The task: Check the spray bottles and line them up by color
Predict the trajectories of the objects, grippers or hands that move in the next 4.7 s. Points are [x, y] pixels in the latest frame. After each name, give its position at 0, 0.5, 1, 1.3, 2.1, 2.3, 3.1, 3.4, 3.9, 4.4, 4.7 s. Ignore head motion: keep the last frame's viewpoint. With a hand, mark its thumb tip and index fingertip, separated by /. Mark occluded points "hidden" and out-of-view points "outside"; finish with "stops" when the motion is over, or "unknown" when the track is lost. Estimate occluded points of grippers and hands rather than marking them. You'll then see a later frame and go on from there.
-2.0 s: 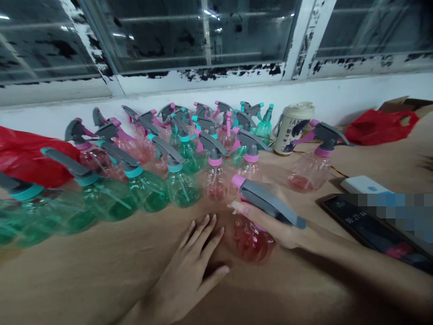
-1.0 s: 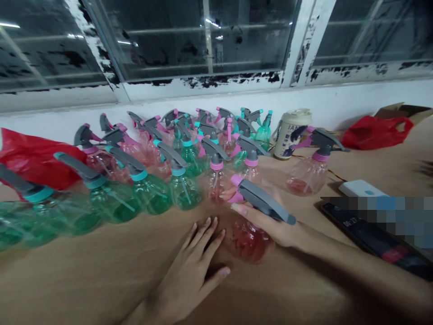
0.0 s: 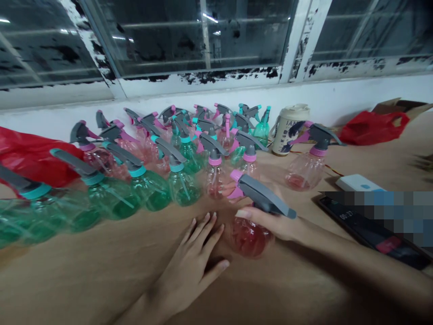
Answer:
pink spray bottle with grey trigger head: [252, 222] [252, 221] [261, 217] [283, 185] [272, 162] [274, 161] stops
pink spray bottle with grey trigger head: [308, 163] [308, 163] [308, 163] [308, 163] [308, 163] [308, 163] [311, 159] [326, 164] [258, 230] [237, 239] [241, 243]
left hand: [227, 264]/[224, 227] [228, 262]/[224, 227] [226, 262]/[224, 227] [222, 258]/[224, 225] [229, 242]/[234, 220] [228, 242]/[233, 218] [246, 237]/[252, 220] [250, 242]/[257, 226] [260, 265]/[239, 206] [240, 268]/[229, 219] [247, 278]/[233, 223]
right hand: [233, 215]/[224, 195] [235, 224]/[228, 187] [260, 229]/[258, 198] [285, 185]/[288, 175] [273, 158]/[279, 153] [281, 162]/[286, 151] [310, 158]/[313, 151] [331, 164]/[335, 158] [264, 234]/[264, 210] [233, 239]/[222, 185] [219, 235]/[210, 218]

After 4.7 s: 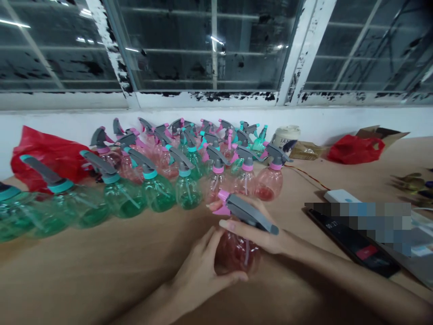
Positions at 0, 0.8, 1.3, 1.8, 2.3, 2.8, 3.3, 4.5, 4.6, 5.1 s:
pink spray bottle with grey trigger head: [239, 240] [238, 229] stops
left hand: [243, 274]/[232, 224] [224, 263]/[222, 230] stops
right hand: [223, 227]/[216, 214] [225, 217]/[218, 207] [225, 212]/[224, 211] [225, 216]/[220, 212] [225, 215]/[219, 205] [225, 216]/[222, 207] [226, 217]/[226, 210] [227, 220]/[222, 192] [227, 218]/[223, 202] [226, 218]/[226, 213]

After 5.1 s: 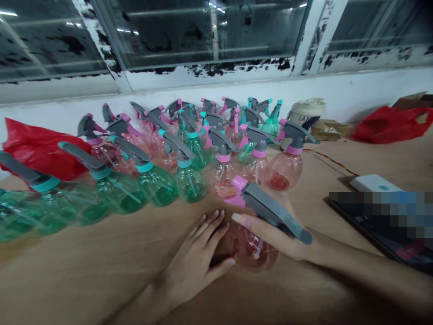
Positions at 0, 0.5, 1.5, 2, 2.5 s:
right hand: [235, 219]/[235, 213] [238, 215]/[240, 218] [237, 218]/[230, 201] [240, 215]/[241, 216] [242, 246]/[234, 197]

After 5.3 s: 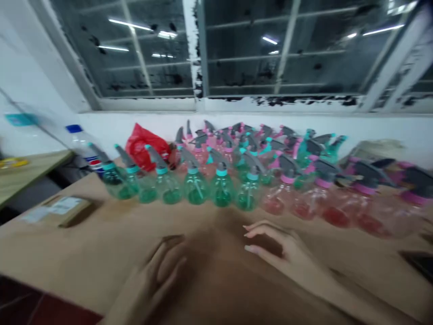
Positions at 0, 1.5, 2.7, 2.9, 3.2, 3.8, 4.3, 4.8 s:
green spray bottle with grey trigger head: [115, 178] [109, 226] [216, 259] [222, 259] [257, 264] [347, 258] [357, 240] [346, 238]
left hand: [178, 260]/[183, 239] [138, 236]/[117, 223] [142, 187]/[141, 181] [145, 190]/[135, 180] [171, 212]/[162, 196] [321, 297]/[303, 234] [299, 289]/[289, 226] [296, 275]/[287, 233]
right hand: [251, 247]/[249, 241] [195, 256]/[195, 229] [224, 260]/[214, 228] [229, 265]/[220, 233] [258, 273]/[246, 237] [340, 265]/[316, 213] [325, 231]/[303, 208] [314, 224]/[297, 207]

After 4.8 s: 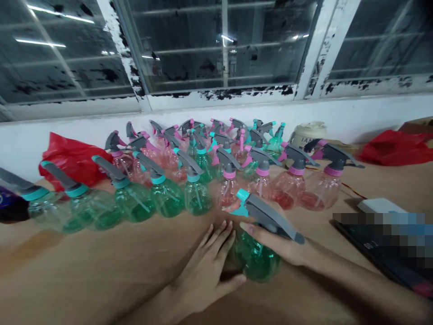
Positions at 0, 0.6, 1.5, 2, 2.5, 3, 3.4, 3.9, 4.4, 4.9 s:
right hand: [243, 228]/[229, 212] [242, 220]/[236, 217] [240, 223]/[230, 206] [240, 222]/[236, 218] [240, 223]/[242, 219] [240, 223]/[232, 210] [241, 221]/[244, 225] [241, 223]/[233, 207] [241, 226]/[231, 205] [241, 221]/[242, 222]

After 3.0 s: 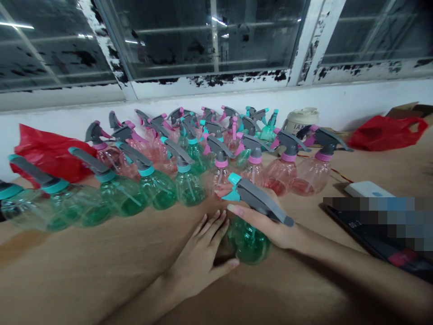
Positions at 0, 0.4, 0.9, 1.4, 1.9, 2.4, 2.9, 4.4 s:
green spray bottle with grey trigger head: [250, 228] [251, 230] [251, 228] [251, 228] [252, 228] [252, 228] [252, 228] outside
left hand: [239, 264]/[230, 222] [239, 264]/[230, 223] [239, 264]/[231, 222] [238, 263]/[231, 223] [239, 263]/[231, 222] [239, 264]/[230, 223] [238, 264]/[230, 223] outside/[96, 290]
right hand: [231, 211]/[223, 199] [232, 209]/[235, 213] [232, 211]/[224, 196] [232, 213]/[222, 194] [232, 209]/[233, 210] [232, 212]/[232, 207] [232, 210]/[224, 200] outside/[23, 274]

